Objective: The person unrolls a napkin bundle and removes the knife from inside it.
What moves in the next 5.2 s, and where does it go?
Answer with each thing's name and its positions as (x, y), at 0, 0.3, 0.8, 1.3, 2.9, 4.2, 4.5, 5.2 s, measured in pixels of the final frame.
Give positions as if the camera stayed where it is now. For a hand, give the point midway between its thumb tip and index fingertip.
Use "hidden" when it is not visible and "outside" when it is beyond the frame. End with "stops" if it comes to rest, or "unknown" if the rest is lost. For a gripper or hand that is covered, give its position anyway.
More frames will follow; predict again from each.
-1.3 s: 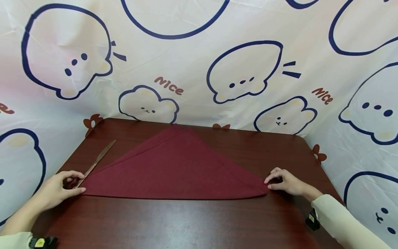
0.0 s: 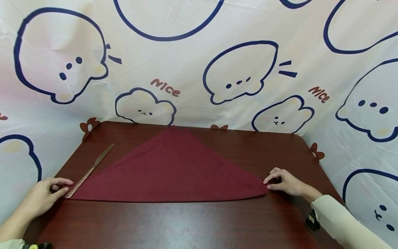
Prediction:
left hand: (66, 187) (66, 187) (67, 186) (73, 174) (83, 175) (84, 178) (85, 178) (84, 174)

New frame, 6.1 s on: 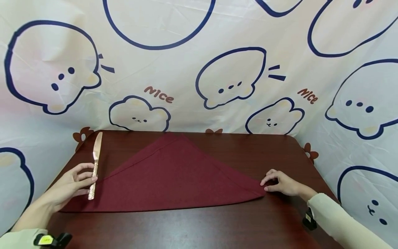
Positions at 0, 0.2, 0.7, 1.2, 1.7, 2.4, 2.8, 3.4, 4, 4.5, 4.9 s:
copper-colored table knife: (96, 165) (100, 164) (110, 161) (121, 158) (136, 156) (155, 155) (166, 155) (181, 156) (194, 154) (201, 152) (207, 152)
left hand: (93, 172) (98, 171) (107, 167) (119, 163) (134, 160) (153, 160) (163, 162) (180, 162) (192, 158) (200, 157) (206, 156)

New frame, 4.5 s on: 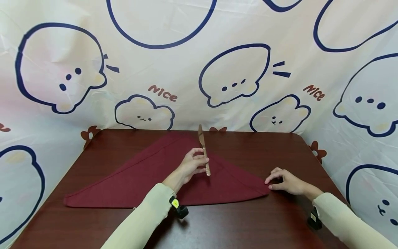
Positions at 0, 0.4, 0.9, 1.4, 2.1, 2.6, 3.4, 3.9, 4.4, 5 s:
copper-colored table knife: (205, 150) (211, 150) (217, 149) (227, 147) (234, 147) (243, 146) (246, 147) (246, 150) stops
left hand: (203, 155) (209, 154) (215, 153) (226, 151) (232, 151) (240, 151) (244, 155) stops

